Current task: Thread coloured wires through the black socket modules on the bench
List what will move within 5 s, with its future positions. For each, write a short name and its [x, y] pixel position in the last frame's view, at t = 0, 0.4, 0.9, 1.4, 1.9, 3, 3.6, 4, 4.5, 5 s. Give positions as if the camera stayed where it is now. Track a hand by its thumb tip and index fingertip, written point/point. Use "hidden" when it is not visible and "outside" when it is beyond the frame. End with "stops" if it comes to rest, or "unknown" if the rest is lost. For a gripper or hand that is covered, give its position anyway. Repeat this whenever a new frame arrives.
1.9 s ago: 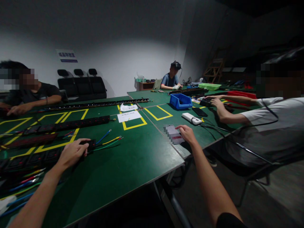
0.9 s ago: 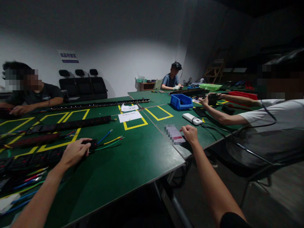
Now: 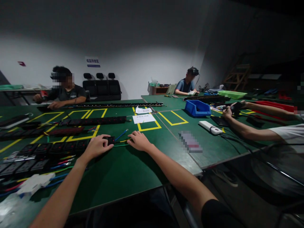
left hand: [113, 145]/[104, 150] [113, 144]/[109, 140] [114, 144]/[111, 136] stops

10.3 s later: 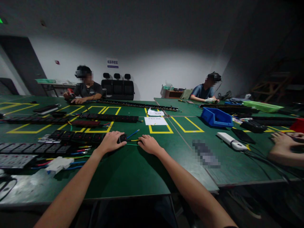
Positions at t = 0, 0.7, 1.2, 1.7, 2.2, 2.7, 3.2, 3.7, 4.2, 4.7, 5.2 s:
right hand: [138, 142]/[138, 140] [138, 142]/[140, 138] [139, 141]/[142, 139] [138, 140]/[141, 140] [140, 140]/[145, 140] [143, 136]/[144, 139] [139, 138]/[136, 135] [127, 152]/[124, 137] [130, 148]/[128, 132] [128, 150]/[125, 132] [130, 149]/[124, 137]

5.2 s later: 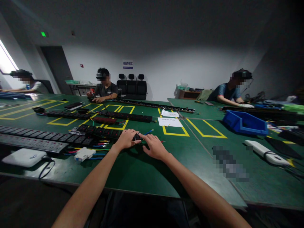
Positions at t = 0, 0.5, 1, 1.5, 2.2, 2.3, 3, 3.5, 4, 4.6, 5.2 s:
left hand: [140, 140]/[139, 133] [140, 140]/[139, 133] [140, 140]/[139, 133] [141, 140]/[139, 132] [141, 140]/[139, 133] [141, 140]/[139, 132] [149, 145]/[149, 143] [148, 144]/[147, 141] [148, 144]/[147, 141] [148, 142]/[148, 139] [148, 141]/[147, 137]
right hand: [144, 146]/[139, 134] [146, 143]/[141, 137] [150, 137]/[150, 129] [155, 133]/[159, 141] [157, 130]/[155, 139] [156, 130]/[156, 139] [158, 131]/[158, 139] [158, 131]/[158, 139] [158, 131]/[158, 139] [161, 129]/[158, 137] unknown

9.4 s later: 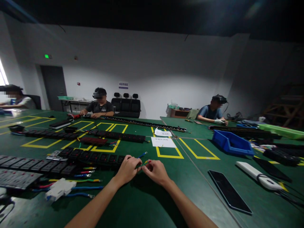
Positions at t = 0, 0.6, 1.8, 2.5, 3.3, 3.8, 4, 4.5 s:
black socket module strip with coloured wires: [95, 158] [95, 159] [95, 156] [99, 156] [101, 156] [104, 156] stops
smartphone: [228, 191] [228, 191] [228, 198] [228, 188] stops
right hand: [144, 166]/[148, 173] [144, 166]/[144, 167] [221, 185]/[214, 177] [239, 191]/[242, 193] [243, 182]/[233, 176] [238, 182]/[226, 174] [238, 182]/[226, 174] [241, 182]/[228, 179]

